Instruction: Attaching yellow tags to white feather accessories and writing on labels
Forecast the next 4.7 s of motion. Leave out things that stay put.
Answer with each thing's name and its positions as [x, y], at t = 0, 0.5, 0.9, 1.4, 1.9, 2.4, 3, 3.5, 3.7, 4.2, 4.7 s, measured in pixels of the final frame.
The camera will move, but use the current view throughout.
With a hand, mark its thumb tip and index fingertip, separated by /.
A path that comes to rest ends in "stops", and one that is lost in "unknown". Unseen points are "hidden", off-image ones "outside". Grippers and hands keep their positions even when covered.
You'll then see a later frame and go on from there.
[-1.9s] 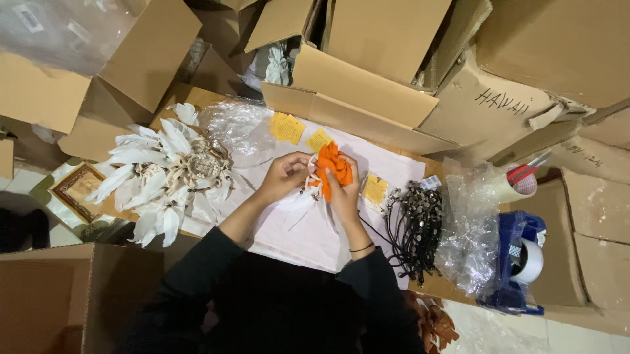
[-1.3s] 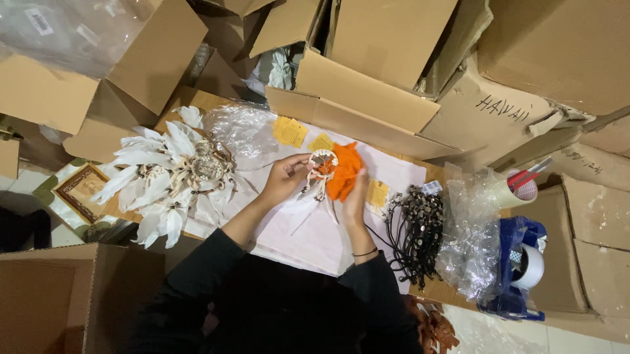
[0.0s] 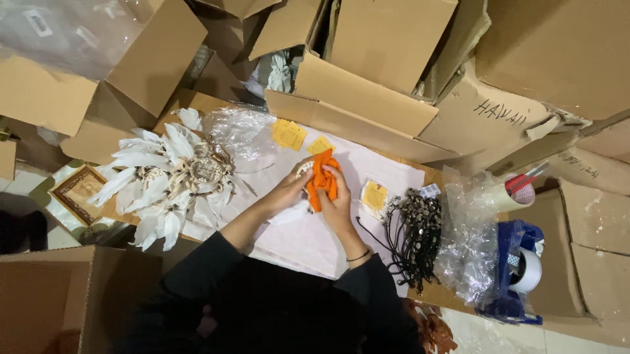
orange cloth: [323, 177] [353, 170] [318, 170] [347, 169] [331, 173] [336, 174] [346, 169] [349, 173] [351, 169] [372, 170] [369, 175]
white feather dreamcatcher: [306, 184] [310, 183] [308, 198] [303, 192] [308, 191] [312, 191] [315, 193] [319, 187] [319, 180] [323, 184] [325, 193]
left hand: [311, 169]/[318, 161] [312, 169]/[325, 168] [323, 175]/[326, 176] [316, 177]/[321, 168] [319, 183]/[321, 166] [318, 183]/[324, 174] [318, 188]/[321, 181] [317, 182]/[321, 171] [315, 176]/[317, 163] [317, 179]/[318, 165] [319, 190]/[324, 177]
right hand: [319, 184]/[324, 165] [353, 177]/[365, 168] [317, 187]/[313, 169] [351, 177]/[357, 164] [323, 180]/[321, 167] [330, 174]/[335, 163] [340, 177]/[341, 163] [360, 170]/[356, 164] [366, 171]/[365, 159] [376, 169]/[399, 160] [371, 172]/[387, 176]

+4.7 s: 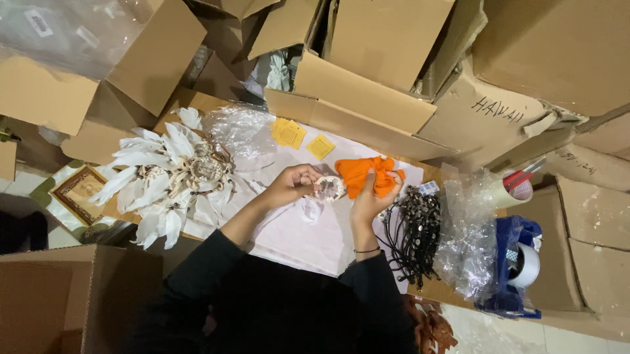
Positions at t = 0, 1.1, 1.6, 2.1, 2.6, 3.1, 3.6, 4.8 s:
orange cloth: [368, 174] [336, 175] [344, 172] [337, 171] [337, 177] [357, 182] [329, 174] [360, 173]
white feather dreamcatcher: [325, 192] [314, 181] [319, 183] [315, 190] [317, 190] [317, 179] [316, 170] [310, 171]
left hand: [318, 189]/[323, 176] [313, 174]/[316, 164] [318, 184]/[318, 164] [316, 178]/[323, 166] [314, 181]/[321, 163] [308, 170]/[312, 154] [311, 172]/[312, 158] [294, 155]/[295, 149]
right hand: [369, 171]/[386, 175] [316, 178]/[333, 161] [335, 172]/[341, 169] [328, 174]/[331, 176] [333, 171]/[340, 172] [375, 168]/[380, 167] [327, 175]/[339, 155] [369, 171]/[385, 170]

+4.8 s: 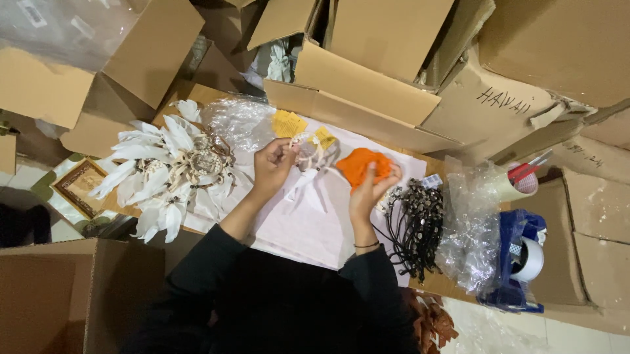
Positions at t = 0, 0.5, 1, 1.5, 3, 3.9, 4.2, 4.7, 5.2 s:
orange cloth: [362, 166] [332, 176] [343, 182] [334, 188] [370, 170] [352, 152] stops
white feather dreamcatcher: [311, 164] [315, 170] [319, 171] [319, 172] [317, 161] [323, 171] [313, 165] [270, 162] [291, 172]
left hand: [294, 148]/[295, 142] [311, 163]/[313, 157] [310, 160]/[312, 155] [311, 163]/[315, 157] [300, 153]/[300, 148] [313, 165]/[317, 159] [301, 147]/[302, 140] [267, 136]/[276, 132] [286, 146]/[293, 149]
right hand: [371, 165]/[388, 163] [334, 165]/[340, 159] [334, 167]/[342, 158] [317, 176]/[320, 171] [377, 161]/[389, 158] [338, 167]/[331, 160] [321, 173]/[317, 169] [307, 187]/[304, 176] [325, 173]/[318, 162]

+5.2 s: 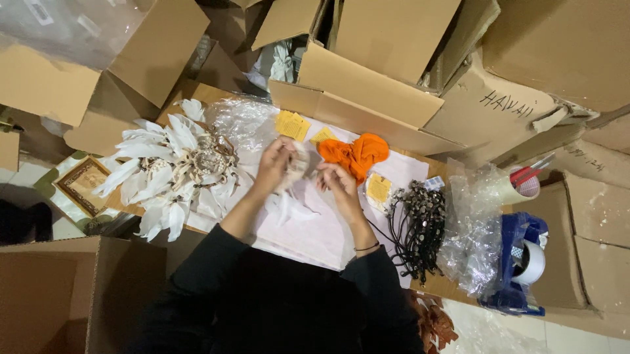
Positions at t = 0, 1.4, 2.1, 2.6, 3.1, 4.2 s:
white feather dreamcatcher: [293, 173] [371, 158] [332, 166] [321, 162] [328, 161] [339, 159]
left hand: [289, 147]/[296, 150] [319, 182]/[328, 164] [322, 175]/[330, 181] [325, 199]/[335, 180] [316, 199]/[316, 161] [325, 201]/[323, 205]
right hand: [327, 174]/[321, 164] [387, 159]/[380, 152] [349, 157]/[340, 156] [339, 146]/[329, 144] [347, 146]/[339, 140] [360, 143]/[349, 137]

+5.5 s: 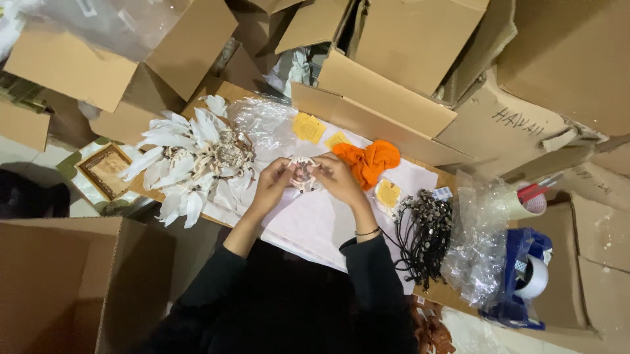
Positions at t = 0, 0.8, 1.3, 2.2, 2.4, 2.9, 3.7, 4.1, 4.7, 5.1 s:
white feather dreamcatcher: [303, 175] [287, 171] [289, 169] [288, 173] [289, 173] [290, 179] [294, 182] [306, 193] [303, 191] [301, 192]
yellow paper tag: hidden hidden [303, 123] [290, 163] [290, 164] [291, 165] [298, 171] [312, 185] [307, 181] [305, 181]
left hand: [294, 166]/[299, 168] [276, 159]/[283, 162] [273, 158]/[280, 159] [279, 170]/[284, 158] [282, 171]/[287, 159] [284, 164]/[289, 163] [290, 169]/[295, 166] [309, 180]/[311, 176] [303, 174]/[304, 174] [303, 175]/[306, 173]
right hand: [313, 172]/[310, 161] [310, 138]/[310, 128] [312, 131]/[308, 124] [289, 152]/[286, 145] [285, 153]/[282, 147] [279, 148]/[275, 138] [284, 136]/[287, 139] [315, 152]/[314, 160] [334, 144]/[334, 156] [331, 152]/[327, 150]

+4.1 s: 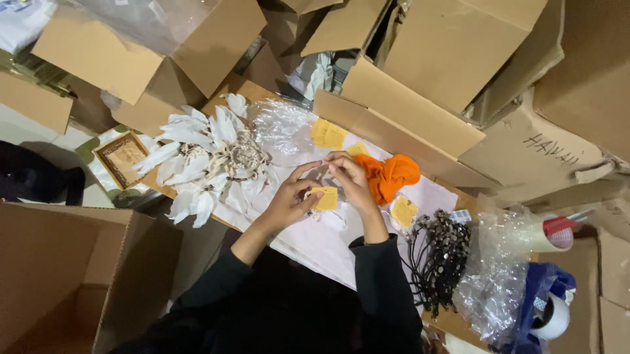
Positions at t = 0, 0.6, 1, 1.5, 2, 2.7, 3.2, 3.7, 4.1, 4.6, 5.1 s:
yellow paper tag: [325, 199] [320, 192] [318, 194] [319, 194] [315, 188] [317, 193] [317, 192] [320, 195] stops
left hand: [322, 194]/[324, 189] [316, 185]/[317, 185] [316, 187]/[319, 185] [317, 187]/[319, 185] [313, 182]/[316, 181] [316, 185]/[318, 183] [315, 185]/[317, 183] [318, 187]/[319, 184] [320, 189]/[322, 187] stops
right hand: [330, 164]/[329, 172] [351, 157]/[351, 169] [347, 164]/[343, 162] [349, 161]/[353, 154] [344, 173]/[351, 172] [347, 163]/[344, 156] [348, 165]/[354, 158] [347, 164]/[350, 159] [346, 163]/[347, 157] [346, 157]/[349, 151] [344, 156]/[346, 152]

